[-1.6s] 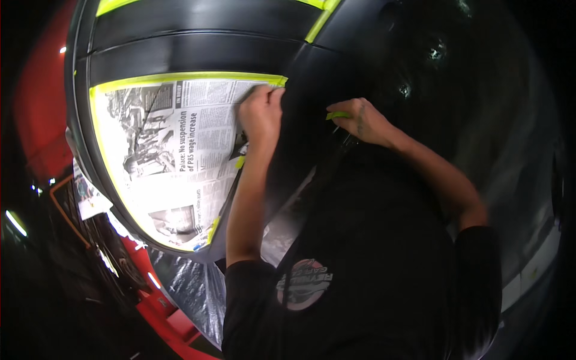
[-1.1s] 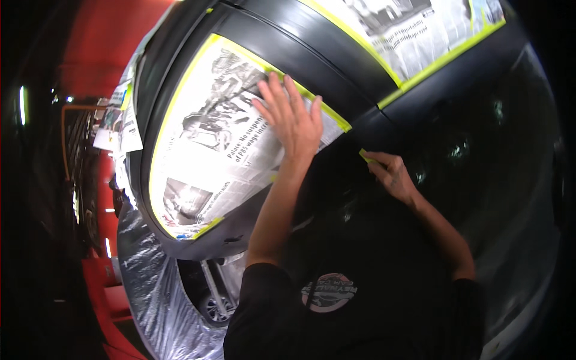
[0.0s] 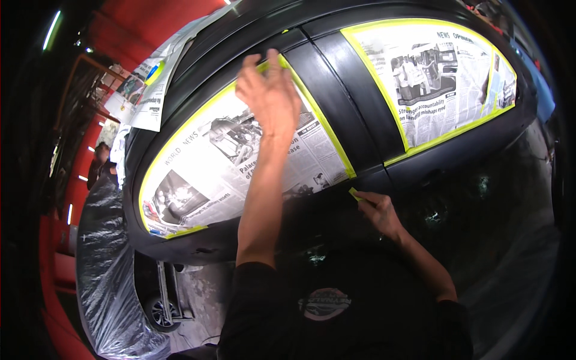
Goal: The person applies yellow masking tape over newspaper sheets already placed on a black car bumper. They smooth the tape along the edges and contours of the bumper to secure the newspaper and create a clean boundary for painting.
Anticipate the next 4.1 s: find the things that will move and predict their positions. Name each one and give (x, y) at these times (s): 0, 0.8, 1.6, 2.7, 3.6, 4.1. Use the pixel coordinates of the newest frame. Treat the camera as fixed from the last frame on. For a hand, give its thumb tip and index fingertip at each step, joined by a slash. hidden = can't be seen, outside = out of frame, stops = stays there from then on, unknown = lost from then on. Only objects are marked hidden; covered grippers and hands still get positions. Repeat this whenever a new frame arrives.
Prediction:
roll of yellow masking tape: (356, 195) (352, 190) (359, 188) (368, 199) (379, 209) (380, 204)
left hand: (293, 74)/(271, 52) (281, 65)/(250, 34) (287, 72)/(283, 73) (333, 140)/(330, 141) (366, 194)/(365, 192) (359, 190)/(359, 191)
right hand: (361, 204)/(356, 192) (358, 199)/(351, 189) (365, 196)/(357, 185) (372, 207)/(365, 193) (382, 213)/(382, 195) (377, 208)/(374, 191)

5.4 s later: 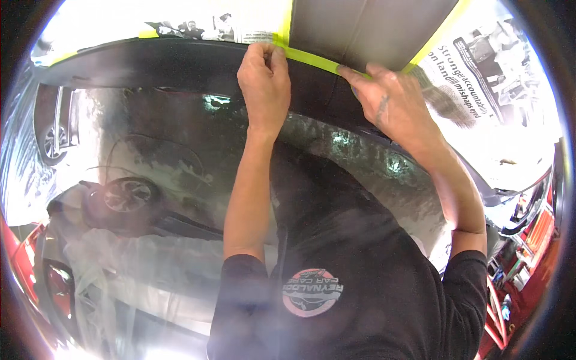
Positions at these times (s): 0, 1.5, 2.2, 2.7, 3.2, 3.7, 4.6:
roll of yellow masking tape: (358, 76) (355, 79) (355, 78) (358, 83) (359, 82) (360, 81) (368, 84)
strip of yellow masking tape: (306, 58) (311, 61) (311, 60) (320, 64) (320, 63) (316, 61) (320, 63)
left hand: (279, 50)/(276, 55) (279, 46)/(278, 53) (280, 51)/(279, 44) (280, 80)/(291, 54) (285, 88)/(297, 53) (310, 95)/(326, 68) (319, 98)/(337, 74)
right hand: (364, 88)/(345, 68) (355, 94)/(344, 75) (357, 91)/(346, 73) (362, 102)/(351, 81) (362, 96)/(353, 78) (361, 95)/(352, 77) (369, 97)/(360, 76)

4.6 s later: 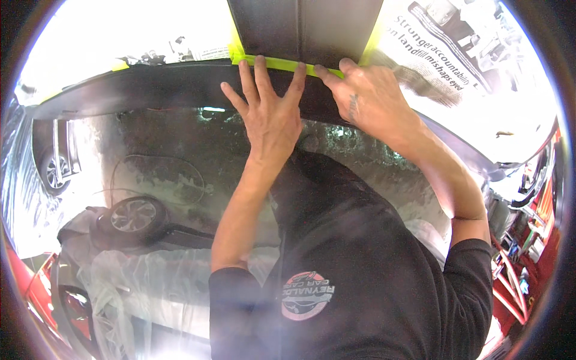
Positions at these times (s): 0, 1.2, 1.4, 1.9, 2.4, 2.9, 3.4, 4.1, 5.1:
roll of yellow masking tape: (336, 75) (382, 137) (366, 157) (305, 153) (308, 148) (328, 142) (324, 141) (313, 106) (296, 95)
strip of yellow masking tape: (277, 64) (274, 64) (274, 64) (274, 64) (273, 62) (275, 61) (280, 61) (285, 78) (269, 65)
left hand: (290, 97)/(303, 70) (285, 95)/(298, 65) (251, 100)/(253, 74) (237, 75)/(241, 60) (244, 67)/(245, 74) (244, 62)/(246, 67) (251, 59)/(246, 57) (253, 81)/(249, 81) (242, 65)/(239, 70)
right hand: (339, 88)/(326, 68) (375, 128)/(358, 110) (363, 151)/(355, 131) (314, 136)/(311, 118) (307, 140)/(306, 124) (320, 137)/(315, 122) (313, 139)/(308, 125) (301, 95)/(302, 84) (301, 72)/(302, 73)

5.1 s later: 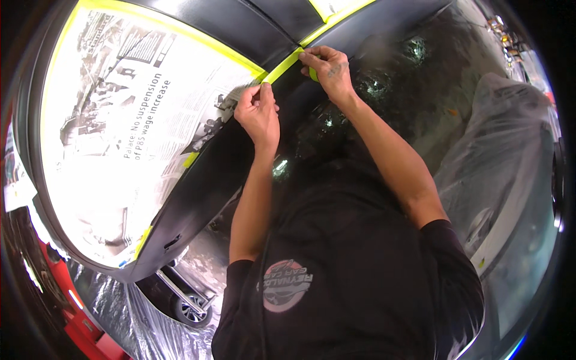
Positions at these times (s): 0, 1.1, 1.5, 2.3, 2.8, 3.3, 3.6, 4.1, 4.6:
roll of yellow masking tape: (315, 69) (317, 58) (320, 60) (319, 59) (320, 58) (317, 63) stops
left hand: (268, 85)/(270, 90) (265, 83)/(265, 89) (267, 86)/(268, 93) (267, 85)/(267, 91) (267, 84)/(267, 90) (268, 83)/(269, 89) (268, 83)/(268, 89) (265, 82)/(266, 89) (260, 84)/(257, 90)

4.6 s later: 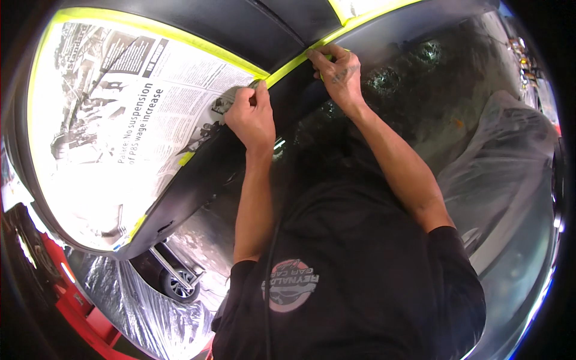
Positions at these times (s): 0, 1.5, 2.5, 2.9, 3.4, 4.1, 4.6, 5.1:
roll of yellow masking tape: (327, 63) (338, 59) (336, 98) (308, 135) (305, 146) (308, 147) (311, 150) (317, 151)
strip of yellow masking tape: (286, 68) (297, 59) (307, 65) stops
left hand: (264, 85)/(260, 91) (293, 94)/(300, 58) (288, 58)/(288, 57) (286, 57)/(281, 55) (298, 43)/(289, 43) (283, 46)/(284, 44) (256, 64)/(260, 61) (239, 78)/(240, 79)
right hand: (310, 52)/(312, 56) (309, 55)/(310, 55) (312, 105)/(313, 88) (291, 147)/(288, 131) (292, 153)/(290, 143) (297, 152)/(294, 143) (302, 153)/(299, 144) (306, 152)/(304, 143)

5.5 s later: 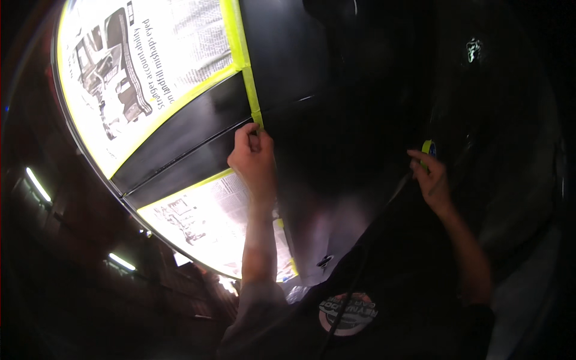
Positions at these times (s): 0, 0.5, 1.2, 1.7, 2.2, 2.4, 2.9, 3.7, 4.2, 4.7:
roll of yellow masking tape: (428, 152) (415, 131) (314, 109) (337, 109) (388, 123) (422, 121) (308, 258) (298, 274) (310, 267) (305, 257)
left hand: (262, 132)/(257, 127) (269, 125)/(262, 112) (267, 125)/(262, 112) (271, 112)/(263, 108) (287, 127)/(280, 123) (294, 168)/(292, 166) (314, 260)/(308, 244) (302, 276)/(296, 271) (313, 269)/(314, 270) (299, 260)/(300, 252)
right hand: (414, 164)/(410, 152) (397, 152)/(390, 137) (302, 138)/(275, 107) (328, 128)/(310, 98) (393, 134)/(369, 107) (421, 132)/(398, 107) (301, 271)/(288, 243) (306, 280)/(299, 274) (318, 273)/(310, 269) (312, 265)/(306, 258)

